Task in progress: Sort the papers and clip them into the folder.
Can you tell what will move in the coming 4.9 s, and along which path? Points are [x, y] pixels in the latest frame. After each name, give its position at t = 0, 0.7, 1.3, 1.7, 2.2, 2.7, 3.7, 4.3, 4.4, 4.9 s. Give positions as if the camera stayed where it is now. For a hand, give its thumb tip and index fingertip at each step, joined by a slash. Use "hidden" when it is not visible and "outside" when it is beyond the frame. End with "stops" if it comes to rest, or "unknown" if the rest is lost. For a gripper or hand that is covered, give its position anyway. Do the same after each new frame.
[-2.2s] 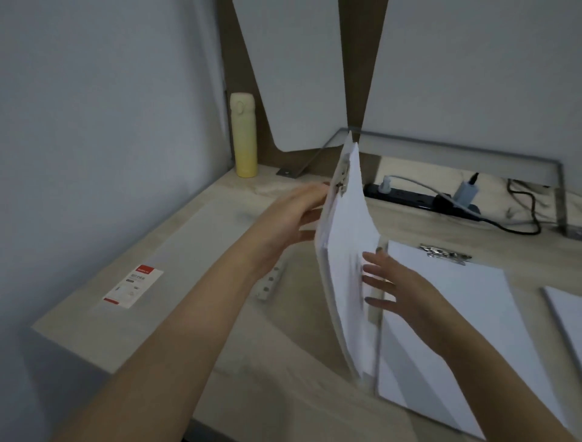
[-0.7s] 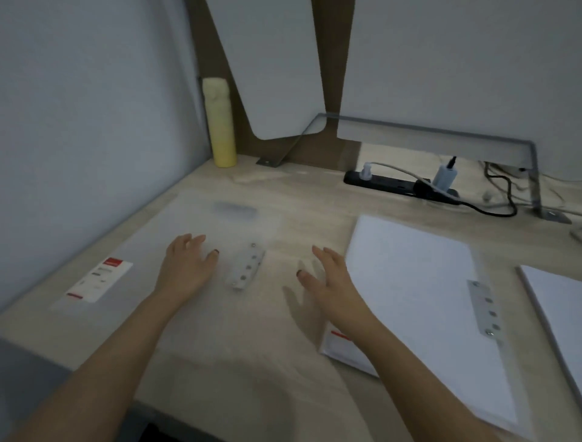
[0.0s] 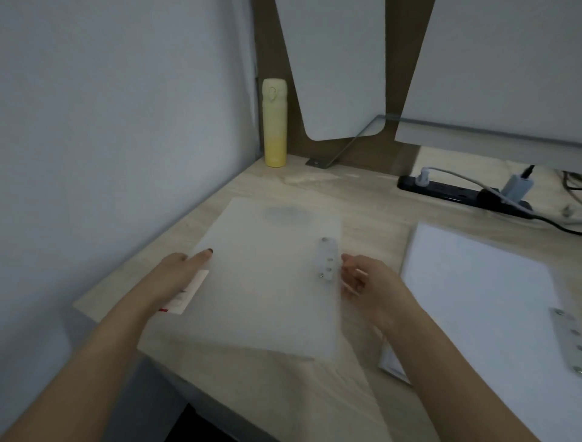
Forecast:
translucent clip folder filled with paper: [486, 319] [486, 319] [436, 310] [354, 277] [315, 273] stops
translucent clip folder with red label: [259, 273] outside [478, 312] [373, 274] [483, 317] [581, 360] [449, 311] [407, 298] [409, 297] [401, 295]
left hand: [210, 246]/[196, 263] [450, 283]/[441, 277] [384, 273]/[367, 245] [311, 247]/[295, 227] [387, 279]/[366, 249] [452, 316]/[431, 282] [329, 212]/[346, 211] [282, 291]/[262, 265] [260, 285]/[262, 245] [284, 247]/[280, 222]
right hand: [339, 267]/[335, 259] outside [522, 329]/[525, 304] [417, 291]/[422, 265] [527, 336]/[512, 313] outside [410, 293]/[414, 271] [403, 300]/[410, 272] [401, 302]/[408, 273] [404, 306]/[408, 271]

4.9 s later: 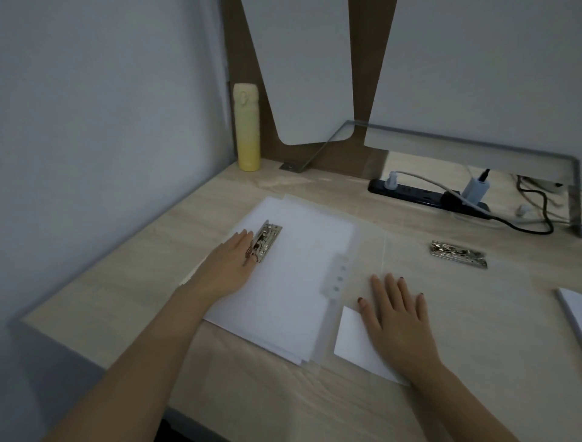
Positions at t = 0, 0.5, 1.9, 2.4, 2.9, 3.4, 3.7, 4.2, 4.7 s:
translucent clip folder with red label: [366, 293] [367, 290] [366, 296] [379, 294] [374, 293] [382, 291] [376, 296] stops
left hand: [253, 251]/[251, 226] [245, 272]/[242, 272] [289, 233]/[283, 207] [424, 269]/[408, 243] [421, 270]/[407, 241] [422, 271]/[408, 243] [420, 272]/[408, 244] [446, 277]/[437, 250] outside
right hand: [369, 304]/[375, 271] [370, 304]/[376, 270] [373, 300]/[372, 270] [444, 261]/[449, 242] [435, 251]/[433, 241] [471, 231]/[471, 224] [542, 255]/[531, 246] outside outside

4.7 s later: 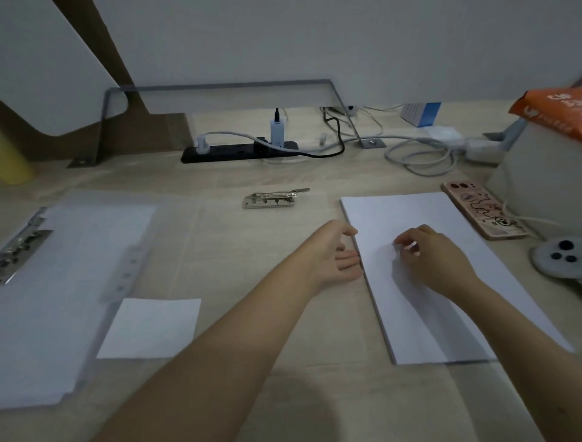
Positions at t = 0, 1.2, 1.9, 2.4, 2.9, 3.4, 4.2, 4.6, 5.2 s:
sheaf of white paper: [435, 272] [437, 270] [442, 268] [442, 270] [441, 269] [448, 270] [391, 242] [278, 270] [279, 289]
left hand: [359, 236]/[354, 248] [401, 247]/[391, 221] [381, 255]/[393, 246] [397, 248]/[391, 228] [399, 251]/[385, 229] [380, 257]/[370, 225] [342, 238]/[343, 216] [218, 268]/[223, 258] [189, 267]/[185, 282]
right hand: [403, 243]/[395, 239] [400, 236]/[388, 244] [405, 238]/[392, 254] [405, 238]/[394, 240] [398, 240]/[385, 240] [408, 245]/[421, 266] [453, 221]/[446, 216] [327, 244]/[327, 250] [322, 258]/[325, 273]

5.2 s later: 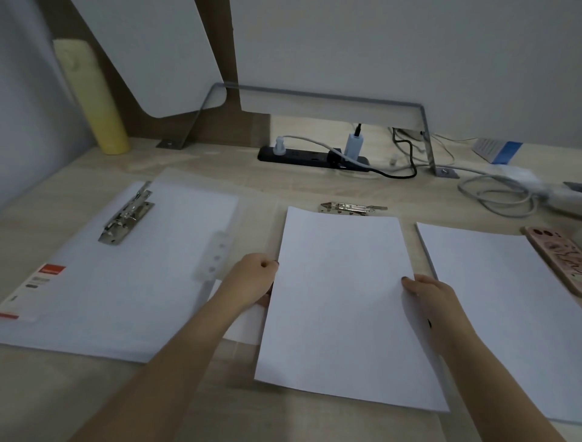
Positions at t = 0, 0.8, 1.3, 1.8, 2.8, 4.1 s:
sheaf of white paper: [346, 301] [344, 291] stops
left hand: [272, 262]/[270, 276] [276, 248]/[269, 258] [274, 251]/[266, 256] [274, 248]/[266, 253] [274, 251]/[265, 252] [320, 269]/[305, 229]
right hand: [401, 280]/[399, 295] [401, 270]/[398, 281] [397, 269]/[400, 280] [397, 267]/[399, 266] [398, 269]/[403, 265] [353, 200]/[333, 180]

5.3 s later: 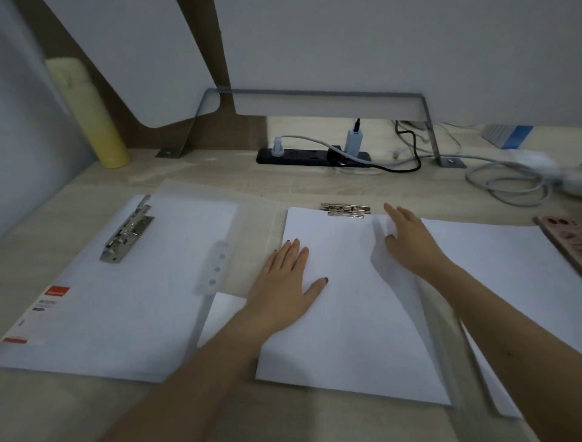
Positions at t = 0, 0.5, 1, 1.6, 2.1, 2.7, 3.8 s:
translucent clip folder with red label: [250, 278] [250, 278] [250, 278] [250, 278] [250, 278] [292, 275] [287, 299]
sheaf of white paper: [509, 287] [518, 311] [529, 318] [518, 254] [299, 257] [210, 267] [201, 268]
left hand: [323, 274]/[305, 239] [468, 316]/[456, 273] [478, 331]/[458, 285] [452, 235]/[454, 230] [232, 231]/[246, 231] [111, 213]/[125, 205] [105, 191]/[135, 213]
right hand: [391, 235]/[387, 202] outside outside outside [355, 242]/[340, 225] [248, 259]/[240, 250] [236, 257]/[230, 249]

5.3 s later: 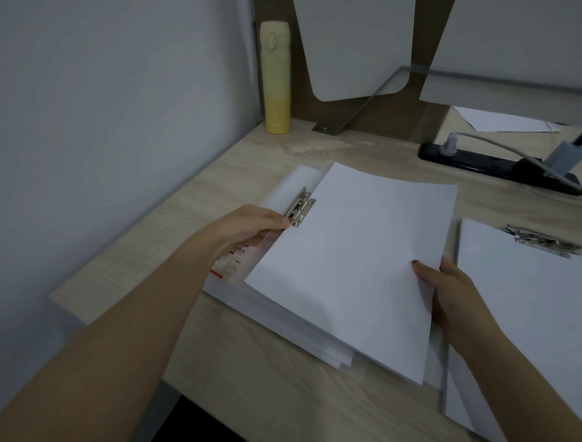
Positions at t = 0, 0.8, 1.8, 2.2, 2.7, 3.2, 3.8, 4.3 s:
translucent clip folder filled with paper: [273, 319] [273, 319] [273, 319] [273, 319] [273, 319] [311, 265] [317, 222] [326, 186]
translucent clip folder with red label: [438, 314] [522, 342] [544, 349] [443, 271] [306, 258] [311, 260] [317, 214] [327, 175]
sheaf of white paper: [527, 324] [527, 324] [513, 337] [419, 263] [303, 256] [313, 256] [319, 215] [328, 181]
sheaf of white paper: [364, 260] [464, 259] [545, 350] [439, 269] [306, 257] [311, 260] [318, 214] [327, 175]
left hand: [291, 219]/[294, 228] [472, 127]/[472, 147] [495, 306]/[463, 299] [397, 211]/[372, 207] [259, 210]/[261, 217] [238, 336]/[238, 233] [257, 261]/[256, 193] [271, 213]/[269, 159]
right hand: [410, 260]/[407, 248] [486, 233]/[450, 233] outside [528, 320]/[512, 302] [371, 269]/[391, 264] [317, 372]/[357, 285] [334, 305]/[355, 241] [334, 242]/[354, 196]

